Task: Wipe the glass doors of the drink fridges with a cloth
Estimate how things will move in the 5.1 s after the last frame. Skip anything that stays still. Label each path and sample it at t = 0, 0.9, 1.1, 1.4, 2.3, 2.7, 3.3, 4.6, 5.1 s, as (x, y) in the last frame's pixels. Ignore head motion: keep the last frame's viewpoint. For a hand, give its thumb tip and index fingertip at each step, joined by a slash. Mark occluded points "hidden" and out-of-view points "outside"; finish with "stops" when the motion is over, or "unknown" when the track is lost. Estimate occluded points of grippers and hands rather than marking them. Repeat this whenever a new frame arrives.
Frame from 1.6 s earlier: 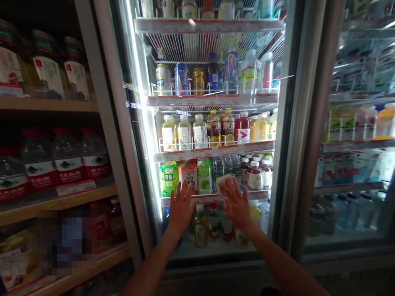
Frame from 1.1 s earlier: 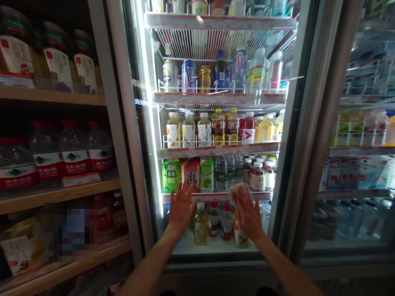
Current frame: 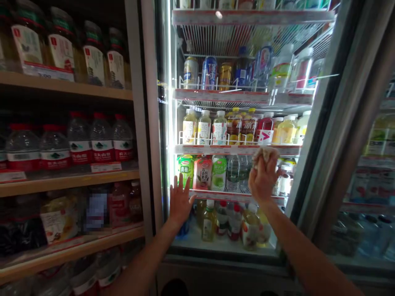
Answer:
small beige cloth: (265, 158) (180, 166) (171, 174) (165, 199) (281, 138) (303, 141) (291, 129) (235, 116) (223, 159)
left hand: (192, 194)/(189, 179) (165, 200)/(163, 186) (158, 201)/(157, 187) (153, 196)/(149, 180) (195, 153)/(183, 137) (194, 154)/(182, 137) (194, 154)/(182, 137) (182, 154)/(173, 137) (188, 185)/(183, 167)
right hand: (247, 175)/(251, 160) (190, 176)/(175, 167) (180, 180)/(164, 173) (178, 195)/(159, 194) (262, 154)/(263, 138) (283, 153)/(289, 137) (273, 143)/(280, 125) (229, 133)/(222, 117) (226, 177)/(219, 162)

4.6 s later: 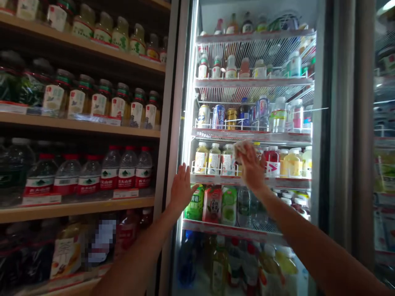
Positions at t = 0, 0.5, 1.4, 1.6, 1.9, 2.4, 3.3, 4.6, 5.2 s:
small beige cloth: (243, 150) (235, 189) (231, 210) (231, 200) (193, 182) (197, 199) (222, 210) (295, 231) (302, 221)
left hand: (195, 182)/(188, 166) (200, 214)/(195, 195) (245, 227)/(237, 205) (246, 212)/(243, 196) (206, 196)/(207, 184) (198, 219)/(206, 209) (215, 217)/(226, 209) (297, 235)/(309, 232) (303, 238)/(314, 232)
right hand: (239, 165)/(232, 151) (238, 208)/(231, 192) (244, 237)/(233, 222) unknown

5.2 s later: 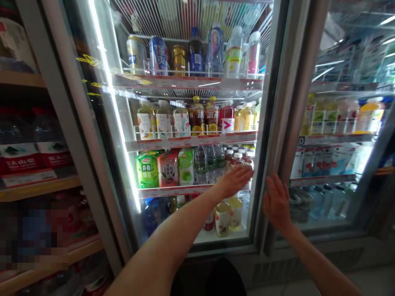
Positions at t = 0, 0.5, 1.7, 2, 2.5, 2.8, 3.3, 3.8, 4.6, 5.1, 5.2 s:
small beige cloth: (243, 172) (214, 195) (148, 165) (157, 190) (115, 156) (113, 141) (142, 149) (248, 147) (194, 141) (195, 138) (203, 134)
left hand: (242, 185)/(251, 179) (213, 192)/(223, 187) (148, 181)/(160, 174) (150, 193)/(162, 190) (126, 171)/(134, 159) (130, 160)/(137, 148) (149, 169)/(138, 152) (149, 173)/(134, 155) (148, 171)/(132, 153) (144, 163)/(125, 144) (142, 161)/(122, 141)
right hand: (267, 193)/(268, 177) (247, 193)/(244, 177) (207, 184)/(197, 171) (206, 184)/(197, 171) (206, 185)/(197, 171) (191, 175)/(179, 160) (144, 164)/(138, 151) (235, 154)/(246, 139) (200, 152)/(194, 139) (205, 146)/(197, 133) (206, 146)/(197, 133)

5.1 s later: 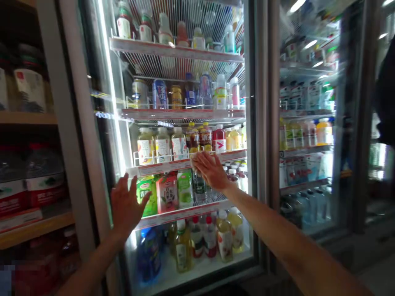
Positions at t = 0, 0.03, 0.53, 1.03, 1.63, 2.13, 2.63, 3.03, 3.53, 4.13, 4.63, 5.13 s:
small beige cloth: (198, 160) (205, 155) (199, 150) (231, 141) (252, 163) (241, 170) (202, 168) (201, 173) (187, 218) (173, 184) (144, 217) (129, 215)
left hand: (150, 188)/(134, 171) (149, 186)/(132, 168) (151, 180)/(130, 159) (149, 182)/(133, 168) (176, 214)/(170, 197) (183, 218)/(177, 201) (173, 213)/(169, 196) (168, 222)/(167, 205) (168, 228)/(167, 209) (151, 227)/(145, 207) (128, 235)/(123, 214) (114, 238)/(110, 214)
right hand: (207, 166)/(200, 155) (208, 166)/(200, 155) (201, 158)/(193, 145) (227, 151)/(227, 140) (249, 174)/(251, 162) (238, 182)/(239, 170) (206, 182)/(200, 169) (202, 191)/(194, 180) (196, 220)/(180, 216) (178, 205)/(166, 196) (150, 221)/(134, 217) (135, 225)/(118, 221)

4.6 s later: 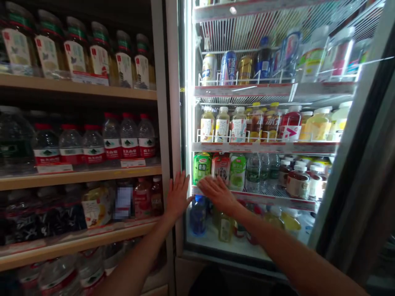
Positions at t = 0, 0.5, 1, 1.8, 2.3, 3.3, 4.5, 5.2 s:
small beige cloth: (205, 183) (193, 178) (234, 154) (258, 166) (280, 173) (353, 159) (289, 175) (259, 176)
left hand: (190, 193)/(188, 176) (181, 191)/(181, 173) (203, 183)/(201, 163) (227, 181)/(225, 161) (240, 179)/(241, 157) (248, 175)/(251, 156) (245, 203)/(250, 185) (230, 200)/(231, 181)
right hand: (209, 189)/(198, 181) (198, 188)/(186, 180) (236, 173)/(229, 160) (260, 176)/(252, 164) (281, 178)/(272, 165) (339, 175)/(351, 159) (283, 196)/(284, 180) (257, 197)/(253, 183)

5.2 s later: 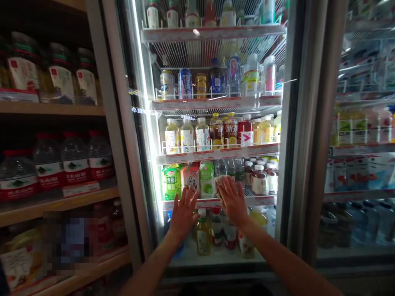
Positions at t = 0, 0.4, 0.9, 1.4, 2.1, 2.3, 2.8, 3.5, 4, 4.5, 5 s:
small beige cloth: (223, 184) (213, 189) (197, 194) (194, 176) (148, 175) (216, 184) (215, 187) (157, 150) (188, 145) (206, 153) (249, 138)
left hand: (200, 213)/(198, 194) (192, 207)/(187, 187) (178, 203)/(174, 185) (203, 202)/(195, 183) (168, 177)/(159, 165) (213, 196)/(223, 186) (209, 198)/(222, 191) (169, 158)/(166, 144) (190, 156)/(197, 144) (201, 160)/(211, 155) (247, 151)/(260, 143)
right hand: (224, 205)/(218, 192) (216, 202)/(207, 190) (201, 202)/(191, 193) (199, 195)/(193, 185) (233, 190)/(226, 177) (233, 190)/(227, 177) (234, 190)/(227, 179) (231, 171)/(232, 157) (230, 171)/(233, 157) (242, 168)/(243, 154) (278, 164)/(285, 148)

